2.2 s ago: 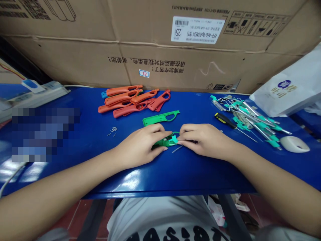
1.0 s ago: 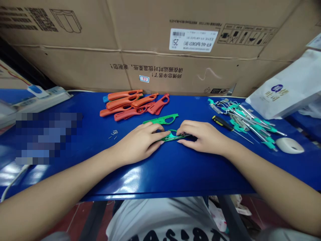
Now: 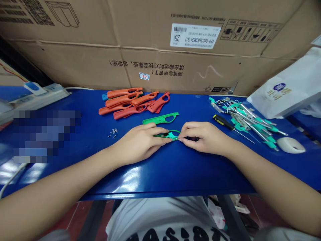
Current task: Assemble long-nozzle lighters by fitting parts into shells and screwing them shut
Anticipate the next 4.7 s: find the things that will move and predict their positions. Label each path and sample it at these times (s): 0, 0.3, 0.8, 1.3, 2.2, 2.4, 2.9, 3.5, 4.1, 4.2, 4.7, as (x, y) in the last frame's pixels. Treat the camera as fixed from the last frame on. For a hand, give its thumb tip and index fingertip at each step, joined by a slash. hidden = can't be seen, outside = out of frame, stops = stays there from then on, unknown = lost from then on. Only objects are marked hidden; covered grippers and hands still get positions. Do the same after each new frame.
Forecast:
black and yellow screwdriver: (230, 127) (230, 127) (230, 127) (230, 127) (230, 127) (230, 127) (227, 122) (201, 116) (205, 106) stops
small clear gas canister: (216, 108) (216, 108) (216, 108) (216, 105) (176, 123) (167, 130) (158, 130) (158, 130) (158, 129) (158, 129) (158, 134)
left hand: (163, 143)/(173, 141) (163, 143)/(172, 141) (163, 142)/(168, 139) (161, 141)/(168, 137) (171, 136)/(174, 126) (171, 135)/(172, 140) (166, 132)/(164, 131) (167, 134)/(164, 132) (166, 134)/(164, 131) (167, 134)/(165, 131) (164, 135)/(163, 133)
right hand: (182, 140)/(179, 142) (182, 140)/(179, 142) (182, 141)/(179, 142) (213, 109)/(206, 105) (174, 130)/(177, 129) (165, 138)/(166, 140) (219, 122)/(219, 120) (195, 115)/(188, 113) (206, 111)/(203, 105) (207, 111)/(204, 105) (175, 141)/(171, 139)

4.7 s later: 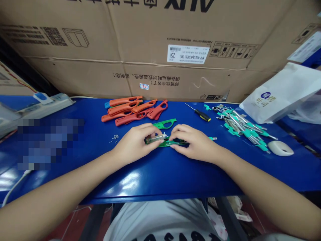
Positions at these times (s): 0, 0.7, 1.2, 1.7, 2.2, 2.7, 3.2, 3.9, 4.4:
small clear gas canister: (157, 139) (161, 141) (161, 142) stops
left hand: (163, 140)/(162, 138) (166, 139)/(162, 150) (166, 140)/(165, 148) (167, 142)/(166, 150) (168, 143)/(166, 150) (167, 144)/(167, 150) (168, 144)/(167, 151) (168, 145)/(166, 152) (168, 143)/(167, 147)

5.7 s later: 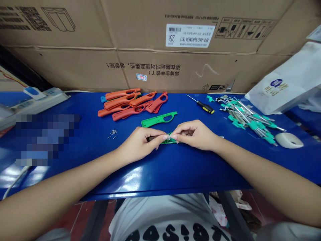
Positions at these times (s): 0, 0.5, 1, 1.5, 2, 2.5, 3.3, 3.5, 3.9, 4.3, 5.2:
left hand: (169, 137)/(170, 142) (169, 137)/(171, 140) (168, 135)/(169, 142) (168, 135)/(169, 141) (168, 135)/(168, 141) (168, 135)/(169, 141) (169, 135)/(160, 147) (168, 135)/(158, 148) (168, 136)/(162, 147) (169, 137)/(166, 145) (164, 138)/(163, 137)
right hand: (171, 139)/(171, 140) (171, 134)/(172, 139) (171, 137)/(171, 138) (171, 137)/(171, 137) (171, 137)/(171, 137) (171, 137)/(171, 136) (171, 136)/(171, 137) (171, 136)/(171, 137) (170, 136)/(172, 136) (169, 136)/(171, 138) (174, 139)/(169, 133)

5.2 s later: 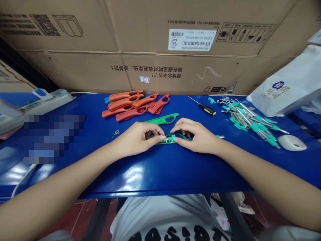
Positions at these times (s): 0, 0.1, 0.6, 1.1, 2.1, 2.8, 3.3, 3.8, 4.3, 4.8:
left hand: (166, 139)/(165, 138) (166, 139)/(164, 139) (165, 138)/(165, 139) (155, 142)/(158, 142) (160, 145)/(163, 144) (162, 143)/(163, 141) (164, 144)/(176, 142) (161, 144)/(175, 144) (159, 145)/(175, 144) (157, 145)/(176, 145)
right hand: (176, 140)/(171, 134) (175, 142)/(169, 135) (175, 144)/(167, 136) (178, 153)/(164, 140) (177, 144)/(167, 144) (184, 139)/(183, 138) (182, 140)/(181, 142) (182, 142)/(177, 144) stops

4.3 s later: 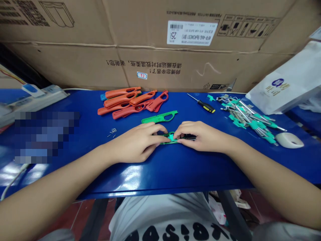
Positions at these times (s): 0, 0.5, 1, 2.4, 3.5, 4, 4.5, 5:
left hand: (157, 143)/(173, 142) (155, 143)/(174, 143) (156, 143)/(173, 145) (154, 144)/(159, 143) (157, 144)/(165, 140) (157, 144)/(164, 137) (155, 143)/(157, 137) (151, 144)/(151, 141)
right hand: (179, 141)/(174, 142) (180, 141)/(175, 142) (179, 140)/(174, 143) (185, 140)/(180, 142) (181, 142)/(179, 144) (181, 140)/(179, 142) (177, 139)/(180, 140) (188, 121)/(174, 119)

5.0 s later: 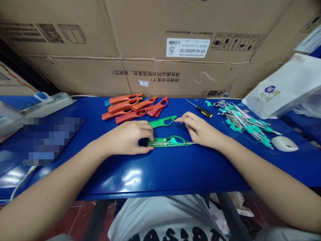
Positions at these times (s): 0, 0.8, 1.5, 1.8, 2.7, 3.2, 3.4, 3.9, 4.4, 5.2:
green lighter shell cover half: (161, 123) (161, 122) (165, 128) (167, 134) (165, 141) stops
left hand: (152, 147)/(152, 144) (149, 128)/(148, 128) (156, 124)/(154, 128) (159, 125)/(156, 132) (156, 147)/(160, 142) (156, 148)/(159, 141) (157, 147)/(159, 142) (156, 148)/(158, 142) stops
right hand: (187, 126)/(174, 124) (184, 127)/(175, 123) (177, 131)/(177, 128) (174, 141)/(170, 127) (169, 151)/(168, 139) (169, 151)/(167, 139) (169, 151)/(167, 139) (170, 148)/(164, 137) (171, 148)/(166, 139) (175, 148)/(167, 137)

